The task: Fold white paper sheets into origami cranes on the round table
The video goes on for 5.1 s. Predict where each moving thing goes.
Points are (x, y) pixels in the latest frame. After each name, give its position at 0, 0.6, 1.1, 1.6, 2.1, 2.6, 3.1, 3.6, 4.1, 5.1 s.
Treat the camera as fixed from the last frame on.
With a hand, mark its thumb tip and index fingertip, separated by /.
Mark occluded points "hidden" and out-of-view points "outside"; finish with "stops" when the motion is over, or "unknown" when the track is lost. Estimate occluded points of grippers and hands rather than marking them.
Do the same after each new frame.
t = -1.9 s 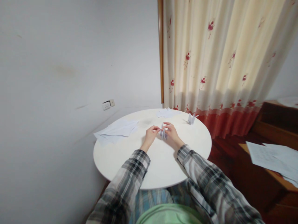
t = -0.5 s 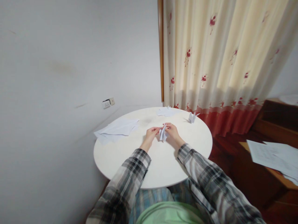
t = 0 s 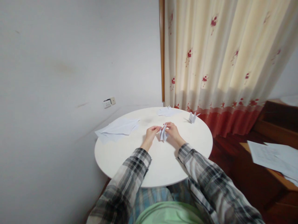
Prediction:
white origami paper crane: (163, 134) (163, 134) (163, 134) (161, 134) (161, 133) (162, 133) (161, 131) (161, 131) (161, 126) (162, 126)
right hand: (163, 129)/(162, 129) (163, 128)/(163, 128) (164, 127)/(164, 128) (163, 128)/(162, 129) (163, 128)/(162, 128) (163, 127)/(164, 127) (164, 127)/(166, 121) (164, 130)/(163, 130) (164, 126)/(164, 125) (164, 125)/(165, 127)

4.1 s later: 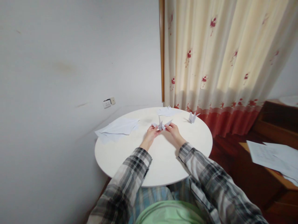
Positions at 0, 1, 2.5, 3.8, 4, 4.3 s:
left hand: (159, 126)/(158, 126) (164, 131)/(160, 126) (161, 132)/(158, 129) (160, 131)/(157, 128) (160, 132)/(157, 129) (158, 134)/(159, 131)
right hand: (165, 125)/(164, 125) (165, 125)/(165, 127) (166, 123)/(166, 122) (166, 127)/(165, 124) (166, 125)/(166, 126) (166, 127)/(168, 130)

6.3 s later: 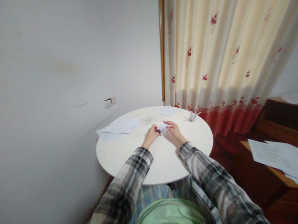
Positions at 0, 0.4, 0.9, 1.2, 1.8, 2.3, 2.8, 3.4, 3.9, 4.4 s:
left hand: (158, 133)/(158, 130) (158, 132)/(158, 129) (158, 132)/(159, 130) (158, 132)/(158, 130) (159, 130)/(157, 129) (159, 131)/(164, 126) (161, 132)/(164, 130) (157, 130)/(158, 128) (156, 130)/(158, 125) (155, 129)/(158, 124)
right hand: (167, 127)/(163, 123) (166, 126)/(164, 128) (167, 128)/(162, 124) (167, 128)/(163, 128) (164, 133)/(166, 134) (165, 130)/(170, 131) (167, 129)/(171, 131) (166, 124)/(163, 129) (167, 123)/(161, 131) (165, 126)/(160, 132)

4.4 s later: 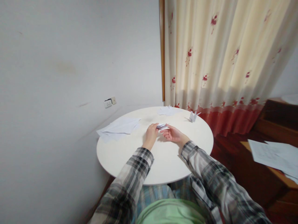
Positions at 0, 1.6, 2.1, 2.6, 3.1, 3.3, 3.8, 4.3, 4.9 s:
left hand: (156, 129)/(159, 125) (163, 133)/(163, 132) (164, 133)/(163, 134) (164, 130)/(165, 131) (163, 130)/(163, 131) (163, 129)/(163, 130) (162, 128)/(162, 130) (164, 133)/(163, 132) (164, 136)/(163, 133)
right hand: (166, 126)/(161, 132) (164, 129)/(164, 128) (168, 130)/(166, 132) (168, 130)/(166, 132) (169, 131)/(165, 131) (170, 128)/(167, 126) (165, 128)/(166, 130) stops

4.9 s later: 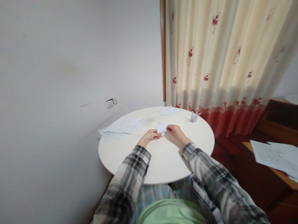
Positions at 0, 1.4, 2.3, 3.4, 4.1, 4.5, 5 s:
left hand: (163, 136)/(162, 133) (162, 129)/(161, 130) (162, 130)/(163, 130) (162, 130)/(162, 129) (160, 128)/(161, 128) (162, 130)/(162, 129) (163, 129)/(163, 128)

